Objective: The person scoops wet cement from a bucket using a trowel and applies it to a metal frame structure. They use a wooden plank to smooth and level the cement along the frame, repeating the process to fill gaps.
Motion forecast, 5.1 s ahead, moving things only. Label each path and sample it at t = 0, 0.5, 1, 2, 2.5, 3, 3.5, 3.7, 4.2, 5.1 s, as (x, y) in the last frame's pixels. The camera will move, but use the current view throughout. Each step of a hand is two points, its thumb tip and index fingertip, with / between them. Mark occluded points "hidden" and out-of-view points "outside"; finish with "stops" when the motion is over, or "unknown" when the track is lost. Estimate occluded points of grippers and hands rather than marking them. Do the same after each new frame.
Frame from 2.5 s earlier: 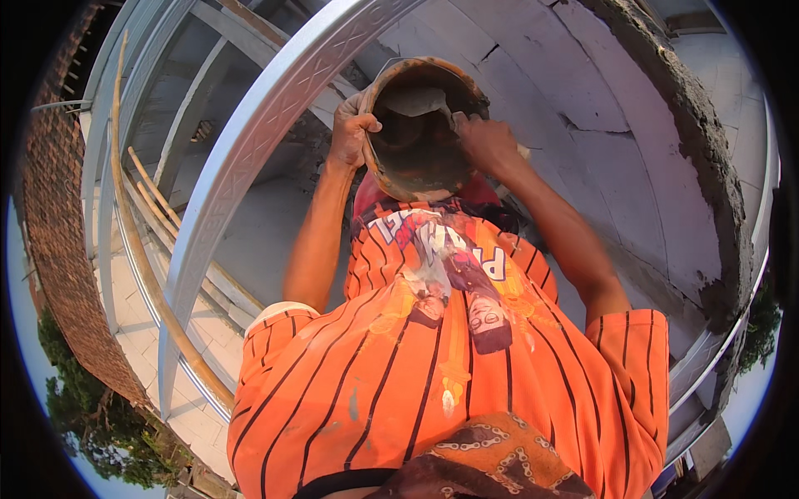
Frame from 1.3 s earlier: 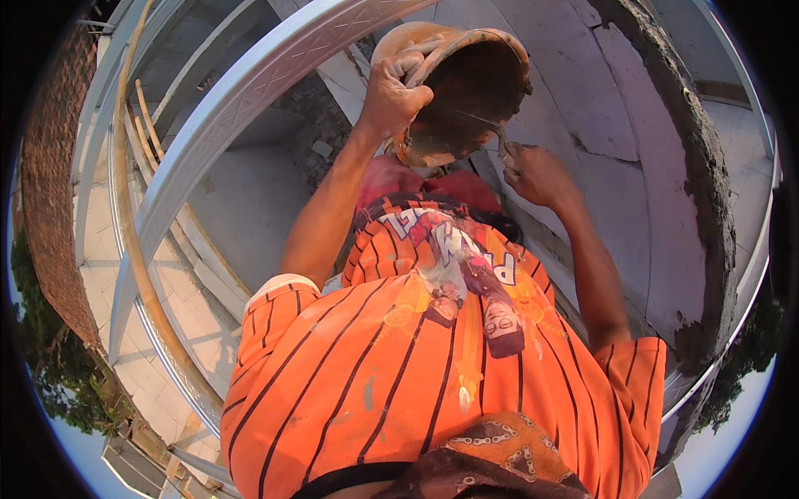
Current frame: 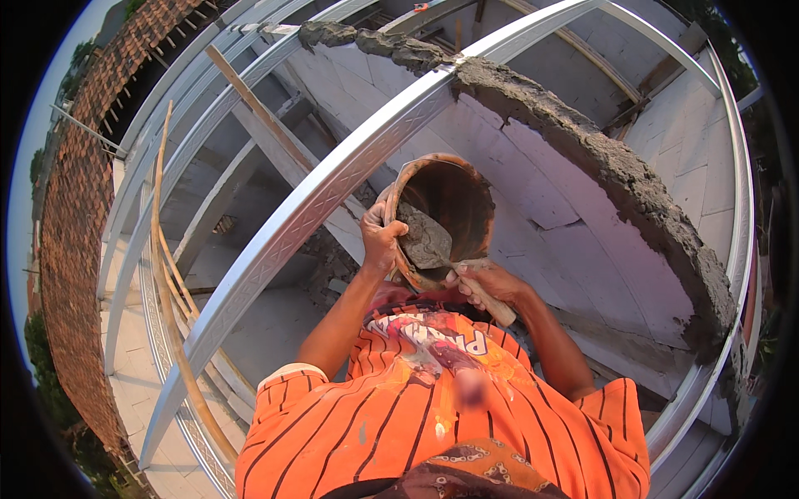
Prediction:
orange cement bucket: (439, 221) (403, 243) (406, 260) (404, 251) (395, 253) (393, 258) (378, 260) (383, 254) (397, 267) (265, 302)
wooden-handled trowel: (441, 256) (510, 98) (547, 54) (499, 45) (525, 52) (555, 50) (525, 51) (535, 75) (572, 25) (446, 243)
left hand: (402, 226)/(394, 224) (375, 248)/(373, 241) (370, 255)/(368, 251) (375, 252)/(374, 248) (363, 251)/(363, 244) (362, 255)/(361, 248) (352, 269)/(351, 270) (353, 258)/(352, 256) (363, 264)/(356, 260) (280, 298)/(276, 303)
right hand: (458, 268)/(452, 284) (542, 143)/(531, 150) (590, 104)/(591, 80) (525, 53)/(526, 56) (575, 82)/(571, 86) (598, 53)/(587, 45) (554, 30)/(562, 36) (567, 58)/(572, 67) (615, 65)/(616, 60) (466, 266)/(470, 257)

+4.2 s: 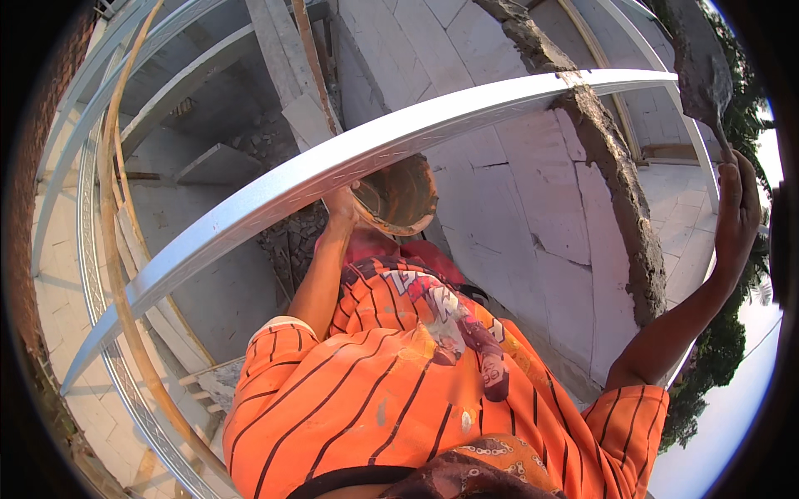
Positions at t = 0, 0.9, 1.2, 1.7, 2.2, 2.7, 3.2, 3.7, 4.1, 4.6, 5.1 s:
orange cement bucket: (393, 193) (221, 196) (212, 206) (276, 195) (292, 192) (299, 191) stops
wooden-handled trowel: (712, 100) (440, 180) (447, 187) (413, 140) (403, 141) (416, 129) (395, 47) (379, 33) (402, 46) (423, 46) (389, 3)
long wooden plank: (308, 44) (308, 44) (308, 44) (308, 44) (308, 44) (308, 44) (308, 44) (345, 90) (365, 52) outside outside
left hand: (354, 179)/(348, 172) (241, 195)/(233, 199) (267, 190)/(231, 196) (202, 183)/(204, 160) (202, 189)/(202, 170) (195, 174)/(193, 149) (290, 220)/(286, 210) (417, 293)/(415, 296) (400, 266)/(397, 268) (356, 241)/(353, 242) (296, 124)/(294, 123)
right hand: (725, 160)/(721, 150) (455, 211)/(461, 203) (452, 207)/(459, 207) (419, 157)/(423, 157) (412, 156)/(416, 155) (416, 143)/(422, 143) (386, 60)/(385, 54) (371, 47)/(366, 42) (392, 60)/(394, 47) (407, 62)/(411, 53) (380, 23)/(379, 18)

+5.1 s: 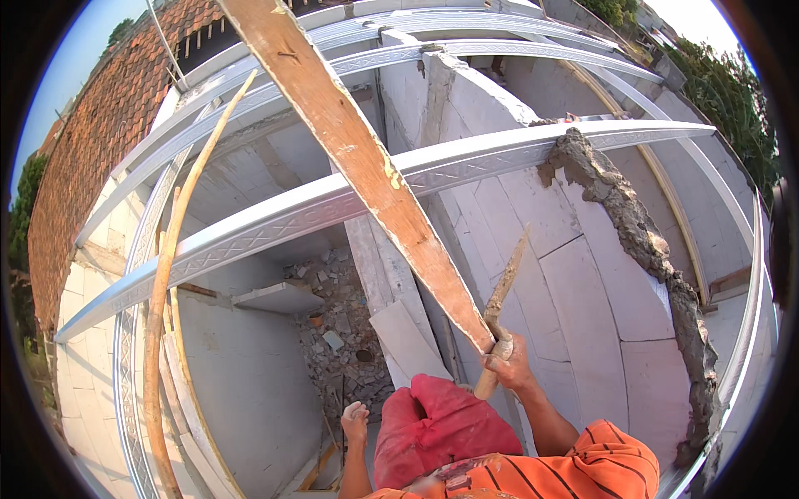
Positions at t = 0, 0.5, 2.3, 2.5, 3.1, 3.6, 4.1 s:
wooden-handled trowel: (497, 306) (504, 152) hidden hidden hidden hidden hidden
long wooden plank: (381, 187) (540, 34) (739, 202) (714, 162) (717, 205) (688, 169) (710, 234)
left hand: (363, 409)/(360, 402) (369, 64)/(387, 13) (608, 156)/(611, 138) (624, 175)/(625, 155) (630, 184)/(631, 165) (653, 202)/(650, 180) (645, 204)/(648, 184)
right hand: (483, 360)/(479, 333) (493, 261)/(492, 206) unknown

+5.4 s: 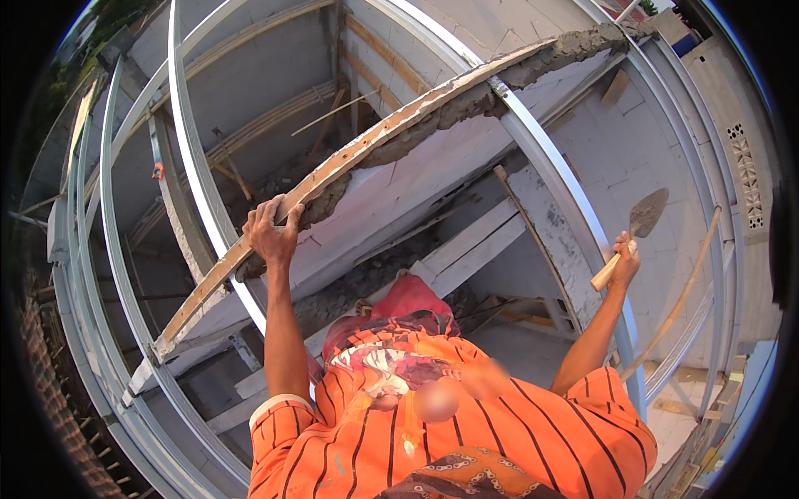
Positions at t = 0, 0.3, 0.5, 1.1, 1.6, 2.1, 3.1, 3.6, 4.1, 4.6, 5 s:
wooden-handled trowel: (638, 226) (644, 228) (644, 226) (642, 225) (558, 197) (277, 304) (375, 218) (401, 203) (419, 189) (423, 260) (389, 234)
long wooden plank: (343, 160) (316, 173) (318, 184) (334, 167) (326, 179) (328, 168) stops
left hand: (300, 204)/(281, 195) (307, 191)/(287, 185) (313, 203)/(290, 196) (322, 190)/(300, 181) (329, 194)/(307, 183) (202, 326)/(199, 318) (242, 315)/(242, 308) (247, 317)/(245, 310) (247, 316)/(246, 308) stops
right hand: (620, 245)/(620, 234) (623, 243)/(625, 232) (625, 243)/(626, 233) (621, 243)/(624, 233) (533, 241)/(537, 219) (298, 302)/(304, 298) (402, 221)/(400, 213) (426, 208)/(425, 197) (447, 198)/(449, 187) (460, 250)/(457, 235) (420, 229)/(427, 221)

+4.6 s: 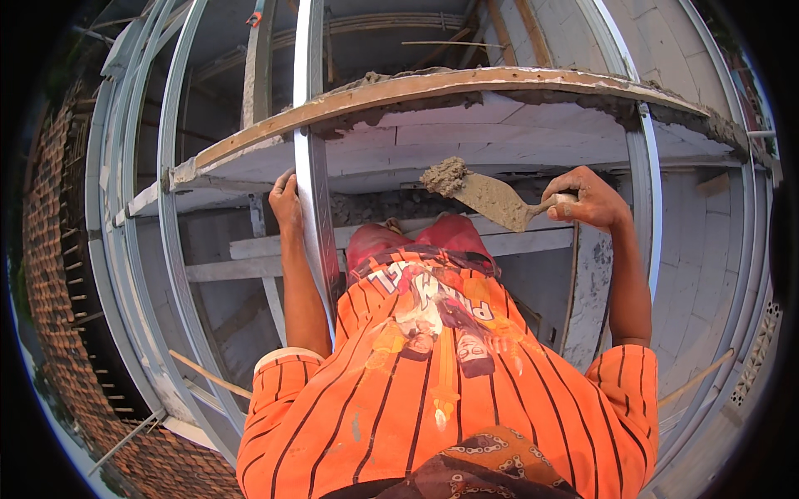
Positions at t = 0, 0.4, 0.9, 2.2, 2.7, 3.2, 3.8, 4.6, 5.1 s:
wooden-handled trowel: (509, 208) (484, 167) (394, 143) (554, 155) (481, 132) (470, 144) (569, 124) (570, 140) (550, 121)
long wooden plank: (447, 82) (447, 82) (447, 82) (447, 82) (447, 82) (447, 82) (472, 62) (456, 74) (487, 82)
left hand: (291, 175)/(295, 168) (295, 173)/(299, 166) (294, 174)/(301, 168) (281, 179)/(293, 181) (281, 178)/(292, 186) (279, 163)/(273, 148) (459, 77)/(459, 59) (452, 84)/(450, 62) (498, 91)/(503, 68)
right hand: (551, 219)/(550, 205) (517, 180)/(524, 177) (415, 171)/(419, 157) (556, 181)/(556, 179) (477, 155)/(464, 162) (469, 171)/(477, 164) (562, 148)/(560, 147) (574, 162)/(555, 155) (553, 131)/(532, 130)

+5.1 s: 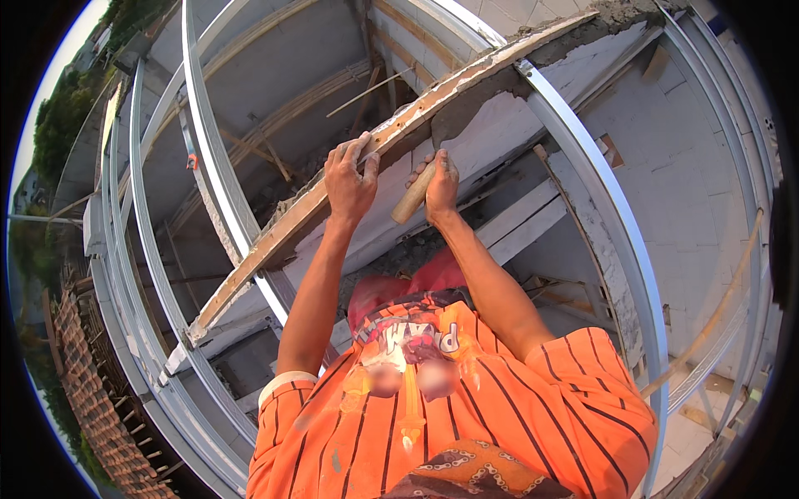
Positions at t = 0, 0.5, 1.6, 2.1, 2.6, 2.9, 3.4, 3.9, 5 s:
wooden-handled trowel: (437, 143) (444, 202) (446, 221) (463, 229) (463, 225) (461, 201) (445, 220) (352, 176) (355, 142)
long wooden plank: (382, 137) (383, 130) (354, 163) (342, 184) (334, 175) (325, 184) (309, 164) (281, 188) (281, 188)
left hand: (374, 155)/(366, 134) (383, 143)/(375, 123) (333, 200)/(322, 181) (365, 175)/(355, 155) (374, 152)/(364, 135) (365, 158)/(351, 140) (350, 141)/(340, 125) (251, 182)/(240, 172) (243, 275)/(240, 268)
right hand: (444, 150)/(428, 161) (446, 218)/(437, 227) (449, 239)/(443, 248) (463, 242)/(457, 252) (466, 244)/(460, 252) (474, 228)/(466, 231) (459, 249)/(455, 255) (385, 223)/(386, 192) (389, 142)/(390, 141)

